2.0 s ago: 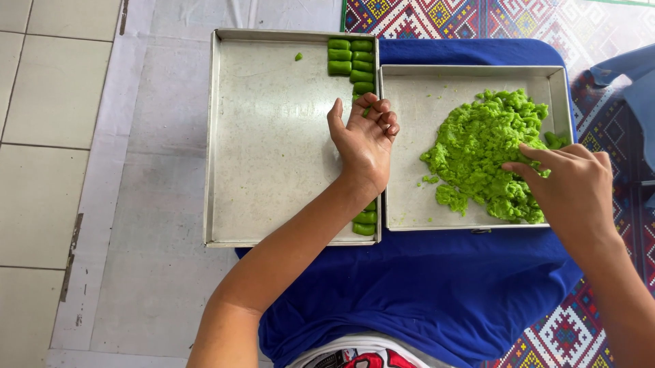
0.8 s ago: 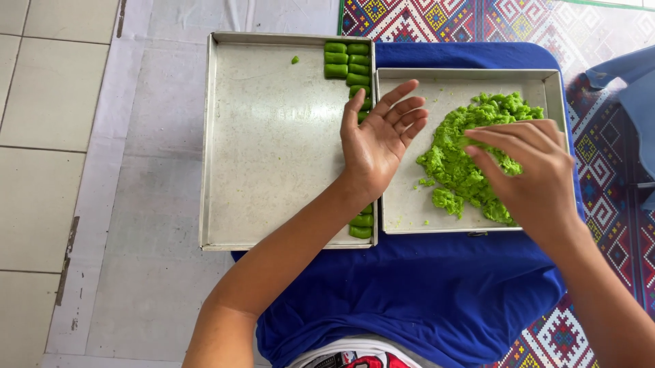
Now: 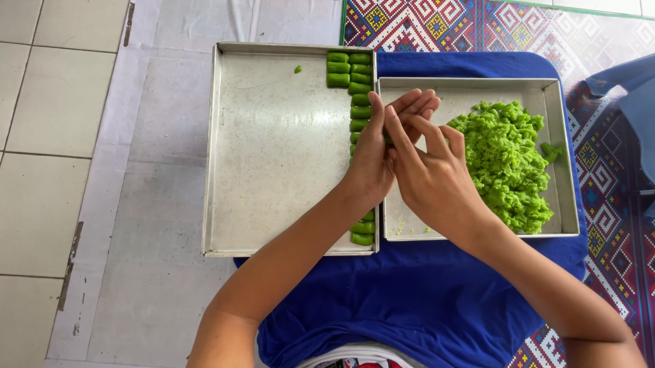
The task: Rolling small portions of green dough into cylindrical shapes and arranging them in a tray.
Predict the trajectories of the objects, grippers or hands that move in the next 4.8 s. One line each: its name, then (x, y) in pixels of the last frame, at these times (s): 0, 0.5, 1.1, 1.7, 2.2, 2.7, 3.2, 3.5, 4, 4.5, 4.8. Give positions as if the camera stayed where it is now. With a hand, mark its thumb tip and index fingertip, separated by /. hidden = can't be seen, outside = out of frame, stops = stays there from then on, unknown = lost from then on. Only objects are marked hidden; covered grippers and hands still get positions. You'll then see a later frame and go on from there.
small portion of green dough: (396, 137) (388, 134) (385, 133) (383, 134) (383, 134) (381, 136) (386, 137) stops
left hand: (370, 97)/(418, 93) (371, 95)/(401, 104) (360, 94)/(402, 96) (359, 95)/(401, 97) (360, 95)/(401, 98) (356, 95)/(401, 99) (366, 97)/(418, 90) (380, 93)/(426, 94) (370, 93)/(422, 88) (360, 99)/(400, 84) (401, 105)/(403, 86)
right hand: (397, 153)/(387, 110) (480, 161)/(495, 136) (509, 167)/(510, 148) (516, 170)/(515, 162) (519, 172)/(515, 166) (527, 167)/(544, 148) (421, 139)/(432, 116) (403, 138)/(395, 126) (394, 149)/(382, 138) (411, 138)/(414, 101) (457, 140)/(450, 124)

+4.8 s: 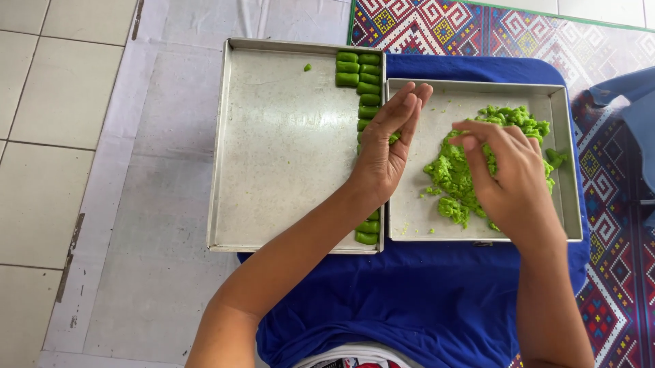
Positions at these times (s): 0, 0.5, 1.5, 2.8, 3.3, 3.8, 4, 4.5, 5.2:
left hand: (409, 107)/(410, 88) (408, 109)/(417, 87) (406, 103)/(420, 91) (399, 102)/(427, 94) (394, 100)/(436, 95) (379, 102)/(430, 94) (369, 100)/(430, 94) (351, 109)/(414, 79) (379, 87)/(430, 73)
right hand: (464, 142)/(456, 127) (440, 200)/(449, 160) (442, 180)/(445, 171) (452, 163)/(457, 146) (409, 144)/(406, 131) (399, 157)/(391, 136) (389, 151)/(406, 96) (357, 200)/(349, 114) (407, 160)/(397, 96)

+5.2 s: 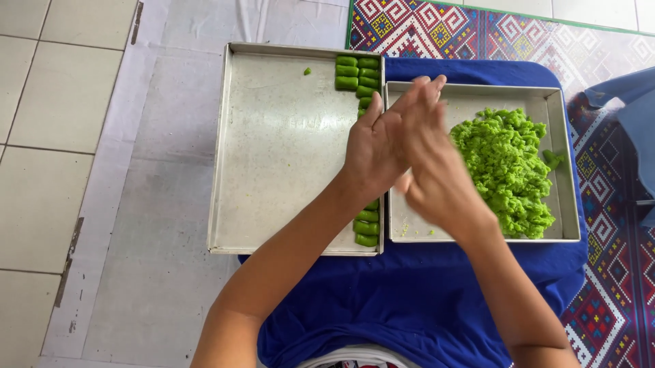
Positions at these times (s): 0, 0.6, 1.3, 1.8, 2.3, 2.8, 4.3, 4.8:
left hand: (377, 92)/(426, 78) (373, 103)/(428, 93) (368, 103)/(427, 87) (384, 121)/(409, 90) (383, 118)/(424, 99) (385, 177)/(418, 108) (363, 108)/(396, 98) (364, 103)/(400, 89)
right hand: (406, 164)/(395, 100) (382, 205)/(370, 97) (397, 212)/(361, 124) (362, 234)/(347, 125) (393, 194)/(381, 88) (377, 188)/(378, 80) (366, 170)/(359, 82) (361, 174)/(352, 90)

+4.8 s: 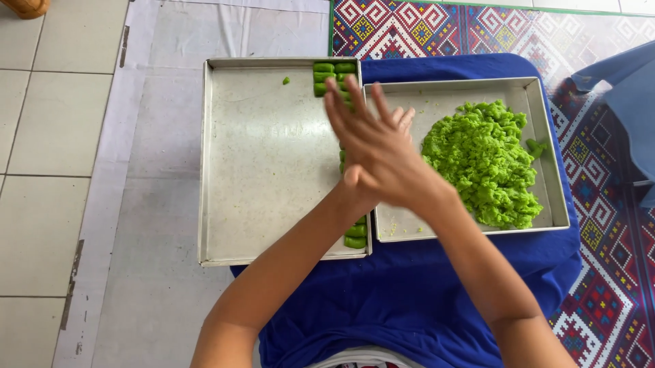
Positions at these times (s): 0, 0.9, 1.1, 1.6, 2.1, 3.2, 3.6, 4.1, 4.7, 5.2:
small portion of green dough: hidden (390, 146) hidden hidden hidden hidden (376, 153) (383, 157) stops
left hand: (344, 108)/(378, 90) (369, 115)/(402, 87) (336, 107)/(363, 74) (335, 108)/(353, 67) (346, 103)/(359, 63) (364, 115)/(394, 88) (357, 103)/(398, 87) (355, 106)/(420, 109) (350, 104)/(415, 111) (349, 107)/(415, 115)
right hand: (339, 178)/(327, 97) (410, 121)/(405, 46) (366, 194)/(358, 105) (374, 193)/(362, 109) (381, 183)/(367, 114) (407, 110)/(417, 57) (413, 128)/(423, 73) (403, 177)/(377, 139) (404, 170)/(373, 144) (405, 166)/(373, 144)

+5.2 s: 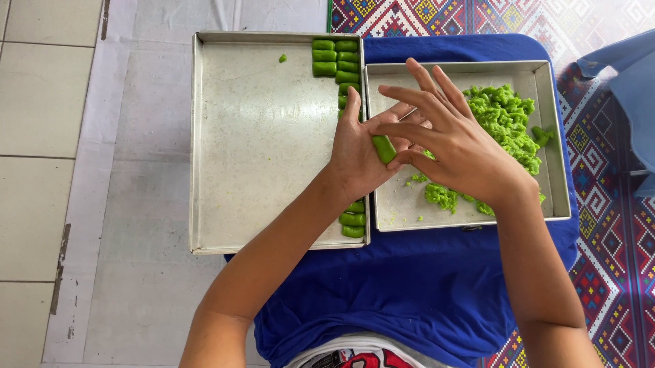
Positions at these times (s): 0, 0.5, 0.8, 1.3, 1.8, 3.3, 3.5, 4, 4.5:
small portion of green dough: (384, 147) (382, 147) (382, 149) (382, 149) hidden (366, 136) (366, 140) (372, 142) (374, 143)
left hand: (349, 88)/(420, 100) (349, 90)/(417, 101) (347, 90)/(415, 110) (347, 86)/(422, 91) (330, 88)/(408, 74) (342, 85)/(416, 79) stops
right hand: (408, 155)/(376, 130) (408, 156)/(375, 128) (406, 165)/(376, 134) (399, 167)/(373, 135) (376, 201)/(379, 128) (393, 235)/(372, 145) (400, 244)/(366, 160) (512, 299)/(536, 161) outside/(583, 195)

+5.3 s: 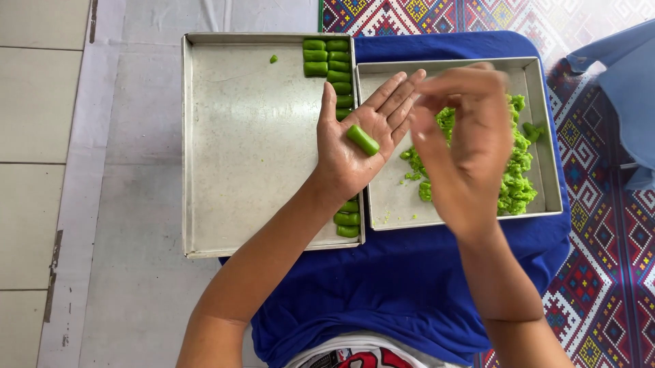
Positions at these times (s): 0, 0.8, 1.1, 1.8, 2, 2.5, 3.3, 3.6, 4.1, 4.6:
small portion of green dough: (362, 140) (371, 146) (370, 146) (364, 141) (360, 137) (347, 66) (310, 79) stops
left hand: (330, 81)/(403, 70) (342, 88)/(409, 99) (342, 88)/(413, 97) (323, 86)/(392, 72) (320, 85)/(383, 62) (345, 101)/(373, 94) (381, 136)/(394, 119) (383, 136)/(397, 119) (383, 133)/(394, 120) (376, 125)/(388, 115)
right hand: (411, 112)/(426, 87) (394, 158)/(361, 128) (395, 164)/(362, 127) (356, 155)/(364, 125) (361, 149)/(364, 131) (343, 75)/(346, 56) (311, 78)/(310, 63) (310, 87)/(302, 63) (346, 75)/(299, 77) (377, 73)/(315, 61)

